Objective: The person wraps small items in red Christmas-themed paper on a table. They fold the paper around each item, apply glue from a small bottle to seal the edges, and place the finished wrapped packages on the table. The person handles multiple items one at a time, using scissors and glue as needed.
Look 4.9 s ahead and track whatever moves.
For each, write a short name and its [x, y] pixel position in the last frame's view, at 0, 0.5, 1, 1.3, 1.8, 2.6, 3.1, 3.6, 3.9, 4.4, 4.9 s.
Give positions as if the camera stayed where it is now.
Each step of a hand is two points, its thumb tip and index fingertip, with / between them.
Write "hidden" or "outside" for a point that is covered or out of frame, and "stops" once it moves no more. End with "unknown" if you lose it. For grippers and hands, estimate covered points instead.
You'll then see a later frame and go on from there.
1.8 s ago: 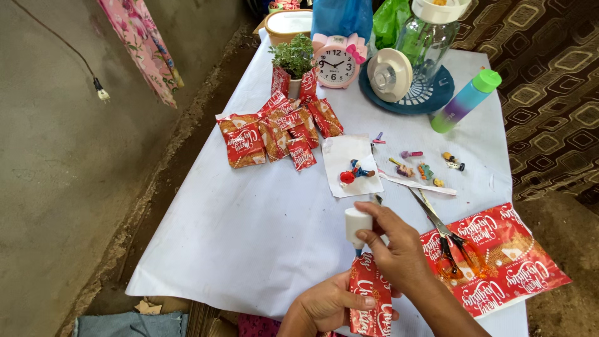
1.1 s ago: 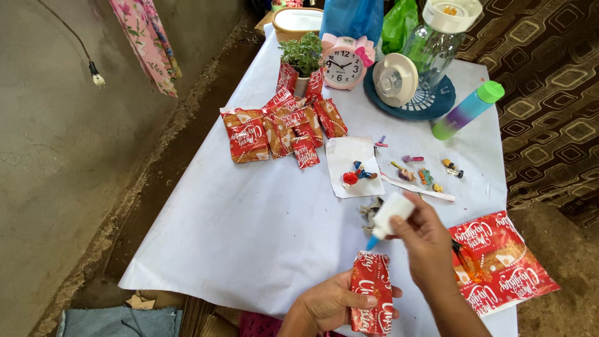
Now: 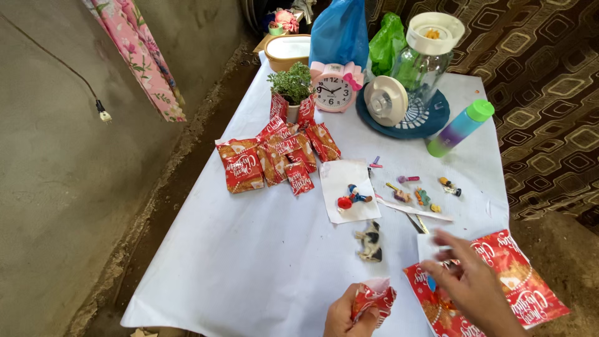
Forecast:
white glue bottle with blue tip: [430, 255] [430, 255] [430, 255] [430, 255] [430, 255] [425, 248] [369, 277] [362, 279] [365, 277] [362, 275] [370, 272]
red Christmas paper pouch: [373, 302] [377, 314] outside outside [379, 336] [348, 299] [338, 301] [343, 299] stops
left hand: [370, 311]/[379, 287] [377, 325]/[371, 287] [368, 312]/[368, 305] [371, 315]/[373, 311] [367, 312]/[368, 301] [342, 298]/[343, 290] [343, 307]/[329, 281] [349, 311]/[336, 287] stops
right hand: [423, 267]/[433, 238] [395, 304]/[392, 297] [395, 325]/[393, 311] [392, 315]/[390, 312] [390, 301]/[386, 305] [421, 263]/[435, 236] [382, 288]/[374, 270] [371, 293]/[370, 274] [362, 288]/[367, 271] [364, 277]/[367, 278] [369, 276]/[371, 275]

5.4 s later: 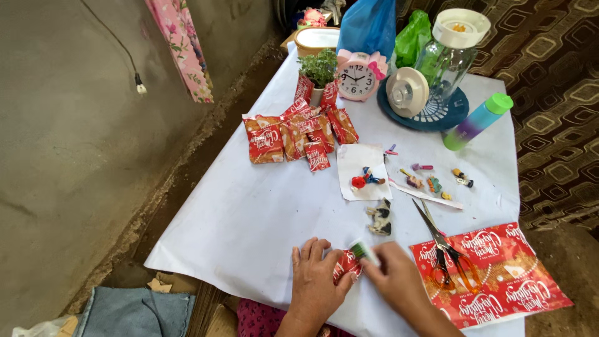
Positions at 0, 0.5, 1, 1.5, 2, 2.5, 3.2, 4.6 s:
white glue bottle with blue tip: [364, 255] [363, 253] [366, 257] [373, 264] [384, 286] [438, 285] [461, 317] [461, 317]
red Christmas paper pouch: [346, 267] [346, 268] [346, 268] [345, 267] [345, 265] [342, 271] [353, 247] [346, 266]
left hand: [353, 278]/[340, 256] [352, 280]/[340, 257] [352, 279]/[341, 256] [349, 277]/[340, 256] [345, 275]/[339, 255] [332, 261]/[332, 244] [292, 248]/[291, 233] [348, 275]/[324, 235]
right hand: [364, 261]/[373, 256] [361, 258]/[370, 253] [363, 257]/[370, 249] [364, 260]/[369, 251] [371, 262]/[377, 248] [418, 252]/[426, 245] [367, 266]/[364, 253] [350, 260]/[351, 244]

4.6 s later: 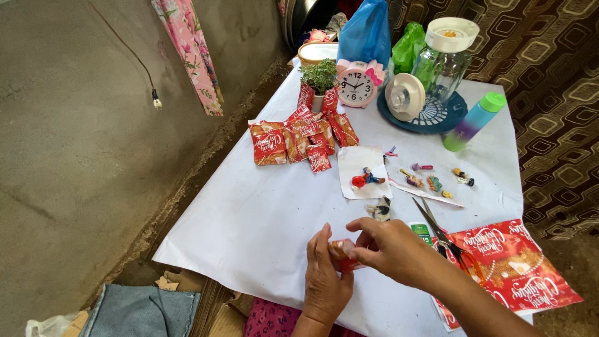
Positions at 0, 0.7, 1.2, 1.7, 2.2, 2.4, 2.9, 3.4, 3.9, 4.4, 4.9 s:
black and white cow figurine: [380, 210] [380, 210] [380, 210] [381, 216] [385, 217] [380, 236] [363, 248] [360, 244] [354, 244] [355, 243] [340, 237]
left hand: [348, 267]/[324, 227] [351, 262]/[333, 238] [350, 266]/[338, 241] [355, 260]/[329, 235] [354, 263]/[329, 233] [354, 263]/[330, 233] [355, 263]/[331, 234] [354, 262]/[330, 234] [355, 261]/[330, 234] [356, 261]/[330, 234] [357, 256]/[331, 233]
right hand: [347, 246]/[349, 233] [354, 254]/[354, 239] [359, 251]/[358, 238] [381, 217]/[393, 200] [405, 205]/[395, 211] [396, 224]/[389, 220] [370, 241]/[360, 226] [356, 237]/[350, 224] [345, 238]/[341, 227] [348, 229]/[342, 220] [330, 214]/[337, 217]

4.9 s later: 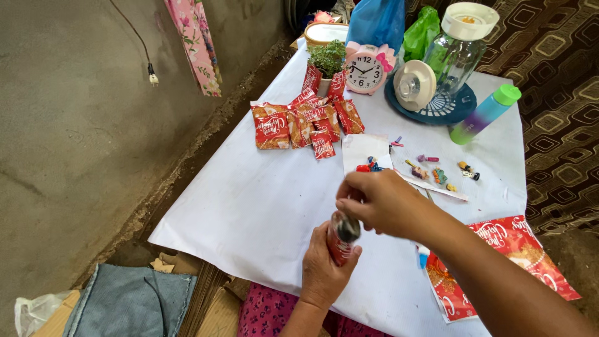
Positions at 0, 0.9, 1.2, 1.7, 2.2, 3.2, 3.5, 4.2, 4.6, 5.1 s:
black and white cow figurine: [347, 227] [353, 232] [365, 232] [361, 242] [353, 237] [350, 243] [348, 237] [348, 239] [345, 236] [346, 235]
right hand: [339, 204]/[345, 206] [336, 213]/[337, 199] [362, 250]/[351, 205] [363, 258]/[354, 228] [358, 250]/[356, 218] [350, 242]/[352, 233] [350, 237]/[340, 218] [353, 241]/[329, 219] [344, 237]/[337, 206] [346, 237]/[340, 224]

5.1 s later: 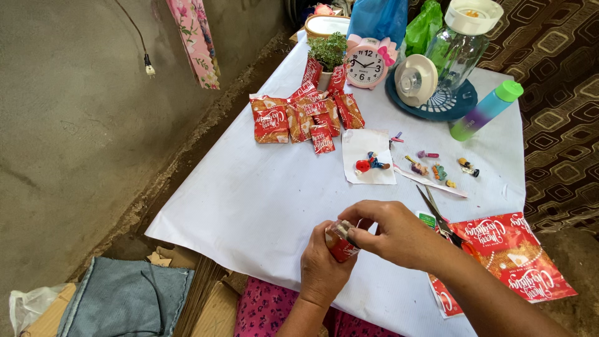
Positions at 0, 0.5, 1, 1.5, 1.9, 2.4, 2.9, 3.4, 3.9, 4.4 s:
red Christmas paper pouch: [340, 242] [344, 243] [339, 240] [351, 213] [347, 212] [346, 212] [348, 214] [352, 212] [351, 224] [363, 214]
black and white cow figurine: [345, 231] [356, 234] [424, 184] [381, 203] stops
left hand: [359, 248]/[335, 224] [359, 250]/[336, 226] [354, 245]/[329, 220] [376, 217]/[349, 203] [373, 216]/[348, 207] [371, 215]/[348, 204] [371, 217]/[345, 204] [373, 218]/[346, 201] [372, 232]/[343, 208] [375, 247]/[344, 209]
right hand: [346, 233]/[340, 220] [350, 227]/[359, 224] [443, 169]/[439, 172] [387, 195]/[383, 192] [437, 165]/[440, 161] [394, 143]/[394, 138] [389, 142]/[388, 140] [384, 175]/[377, 166] [363, 207]/[357, 193] [369, 209]/[368, 203]

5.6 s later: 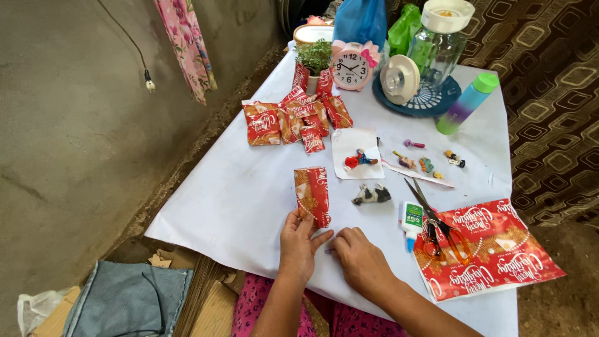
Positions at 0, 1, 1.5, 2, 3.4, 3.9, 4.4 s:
red Christmas paper pouch: [313, 197] [338, 210] [340, 209] [344, 203] [328, 197] [318, 218] [322, 211]
left hand: [309, 215]/[310, 206] [321, 219]/[325, 214] [317, 221]/[322, 213] [319, 220]/[318, 214] [308, 221]/[311, 219] [285, 220]/[292, 222] [309, 213]/[301, 197]
right hand: [336, 255]/[337, 246] [351, 190]/[349, 182] [359, 193]/[357, 186] [361, 189]/[361, 184] [332, 207]/[333, 204] [342, 196]/[331, 202] [345, 197]/[333, 199]

